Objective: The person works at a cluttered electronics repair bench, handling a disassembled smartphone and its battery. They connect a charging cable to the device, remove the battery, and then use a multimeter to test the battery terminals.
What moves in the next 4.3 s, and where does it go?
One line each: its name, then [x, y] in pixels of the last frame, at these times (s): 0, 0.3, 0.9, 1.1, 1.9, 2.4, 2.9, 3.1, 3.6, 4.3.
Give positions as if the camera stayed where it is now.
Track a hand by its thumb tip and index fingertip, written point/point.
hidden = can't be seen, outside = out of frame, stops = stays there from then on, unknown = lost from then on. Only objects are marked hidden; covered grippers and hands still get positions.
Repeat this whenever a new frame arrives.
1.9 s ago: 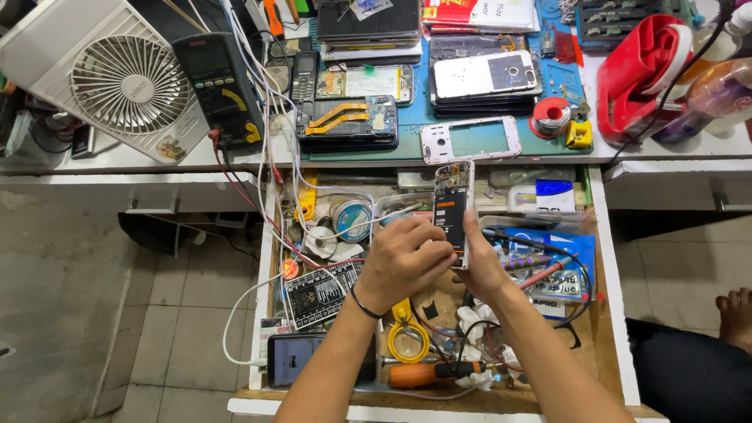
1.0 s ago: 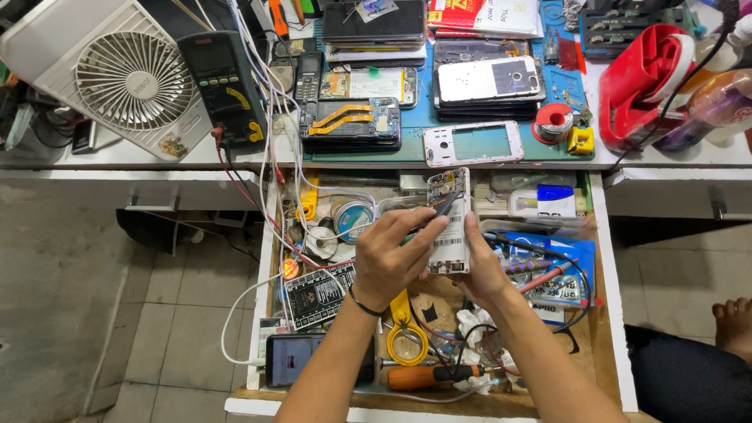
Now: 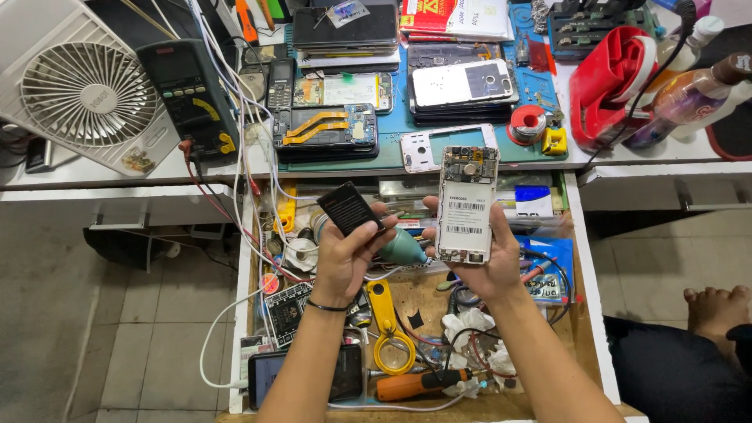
black phone battery: [350, 211] [357, 216] [361, 220] [354, 219] [356, 219] [358, 220] [354, 218] [356, 217] [356, 223] [357, 225]
left hand: [375, 224]/[368, 207] [365, 218]/[360, 196] [370, 222]/[365, 205] [363, 218]/[364, 206] [366, 222]/[361, 208] [368, 225]/[364, 209] [365, 225]/[362, 207] [357, 226]/[360, 202] [366, 224]/[366, 211] [367, 223]/[366, 212]
right hand: [498, 202]/[446, 191] [498, 205]/[446, 192] [501, 206]/[449, 194] [500, 207]/[447, 196] [513, 205]/[448, 201] [527, 203]/[446, 197] [534, 203]/[453, 189] [535, 203]/[456, 187] [536, 204]/[460, 188] [539, 204]/[463, 191]

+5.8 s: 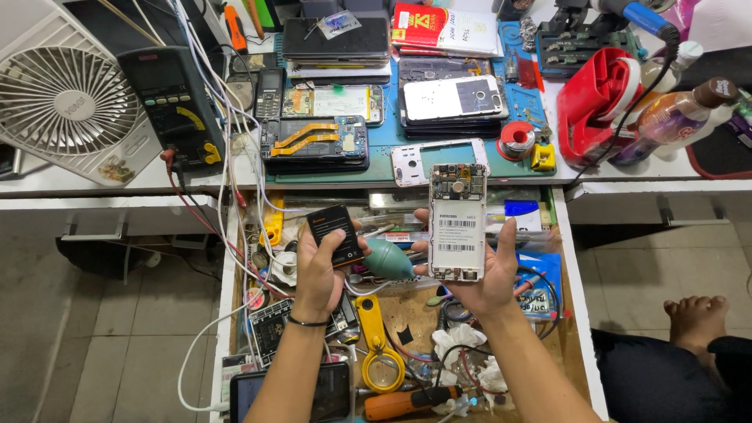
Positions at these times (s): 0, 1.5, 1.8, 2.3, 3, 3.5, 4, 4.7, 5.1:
opened white smartphone: [458, 222] [460, 224] [462, 221] [455, 222] [450, 218] [452, 218] [474, 217] [500, 218] [469, 227]
black phone battery: [335, 236] hidden [379, 250] [363, 250] [344, 237] [340, 235] [352, 224] [381, 238] [382, 255]
left hand: [342, 231]/[340, 218] [562, 417]/[593, 356] [403, 264]/[406, 240] [378, 245]/[375, 234] [357, 230]/[358, 222] [351, 226]/[355, 221] [351, 224]/[351, 209] [378, 242]/[373, 234] [415, 263]/[399, 249]
right hand: [519, 219]/[448, 205] [514, 217]/[446, 210] [512, 216]/[448, 211] [509, 215]/[444, 209] [507, 213]/[430, 208] [512, 211]/[433, 207] [532, 214]/[459, 203] [502, 225]/[494, 201] [474, 240]/[464, 215]

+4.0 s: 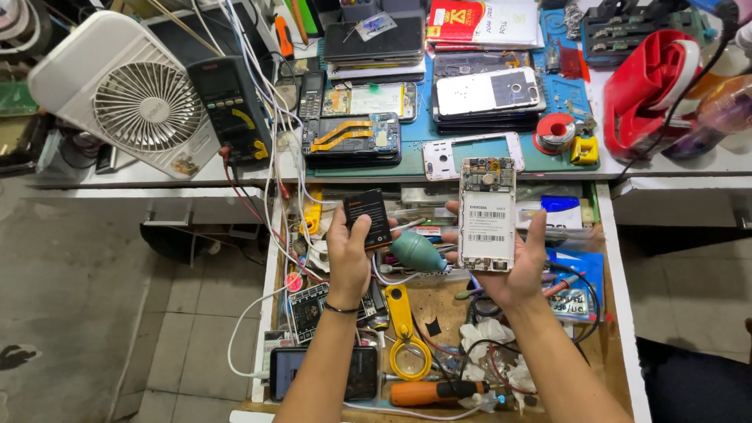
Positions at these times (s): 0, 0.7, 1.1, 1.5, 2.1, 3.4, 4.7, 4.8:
opened white smartphone: [488, 215] [517, 217] [484, 225] [454, 239] [409, 216] [403, 216] [420, 220] [437, 227]
black phone battery: [368, 220] [396, 234] [394, 249] [400, 255] [369, 249] [365, 247] [377, 246] [387, 248]
white phone mid-frame: [472, 155] [472, 155] [472, 155] [472, 155] [472, 155] [522, 134] [486, 102] [486, 102]
left hand: [367, 219]/[367, 205] [394, 238]/[388, 230] [425, 258]/[412, 245] [434, 263]/[419, 251] [399, 240]/[384, 236] [397, 237]/[381, 231] [411, 242]/[395, 234] [419, 249]/[404, 238]
right hand: [549, 213]/[474, 201] [517, 224]/[512, 200] [488, 238]/[481, 213] [469, 251]/[460, 223] [495, 212]/[493, 200] [529, 154]/[531, 150] [459, 187]/[451, 198] [450, 216]/[442, 229]

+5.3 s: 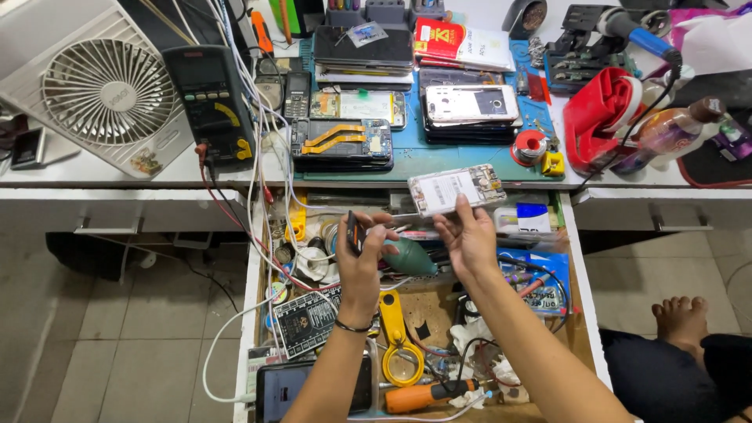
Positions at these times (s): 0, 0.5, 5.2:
opened white smartphone: [456, 189] [460, 167] [473, 164]
left hand: [380, 224]/[370, 222] [391, 226]/[381, 223] outside
right hand: [462, 196]/[457, 205] [468, 172]/[463, 186] unknown

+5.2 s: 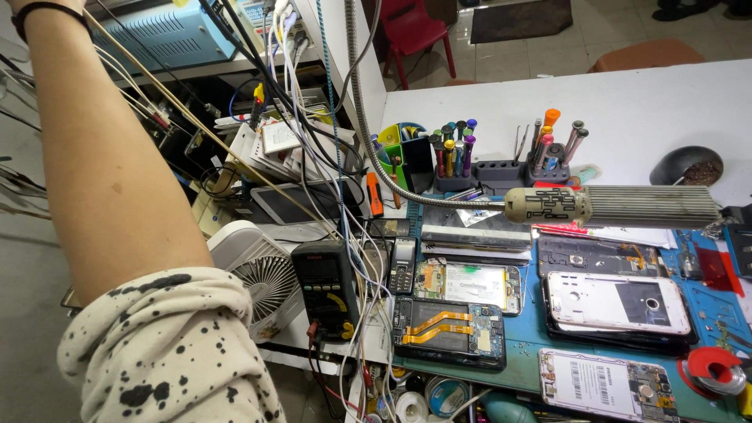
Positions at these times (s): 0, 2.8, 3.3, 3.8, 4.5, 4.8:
black phone battery: hidden hidden hidden hidden outside [600, 369]
beige twin-lead power cable: [223, 146] outside [292, 40] [306, 94] [379, 162] [399, 173]
left hand: [187, 72]/[174, 54] [258, 33]/[285, 16] [314, 61]/[331, 51] [285, 76]/[304, 80] [473, 273]/[484, 248] [528, 288]/[544, 291]

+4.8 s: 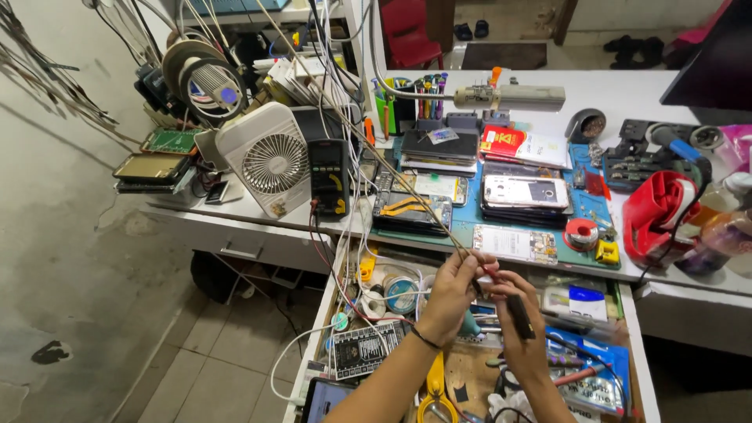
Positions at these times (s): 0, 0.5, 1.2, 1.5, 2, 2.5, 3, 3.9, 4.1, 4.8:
black phone battery: [519, 317] [508, 323] [520, 318] [516, 313] [513, 310] [521, 308] [544, 251] [540, 228] [534, 228] [541, 217]
beige twin-lead power cable: [385, 162] [392, 170] [387, 179] [396, 179] [392, 181] [393, 178] [385, 176] [455, 114] [443, 120] [423, 115]
left hand: [474, 257]/[487, 259] [474, 269]/[486, 271] [473, 273]/[478, 265] [476, 276]/[480, 267] [476, 278]/[481, 270] [472, 275]/[478, 270] [469, 273]/[472, 266] [548, 205]/[559, 201] [541, 208]/[551, 205] [530, 206]/[533, 206]
right hand: [498, 298]/[487, 289] [490, 315]/[480, 288] [503, 307]/[499, 280] [505, 310]/[502, 301] [497, 308]/[491, 289] [516, 307]/[501, 292] [535, 259]/[537, 243] [524, 238]/[519, 225] [526, 242]/[516, 228] [507, 233]/[507, 224]

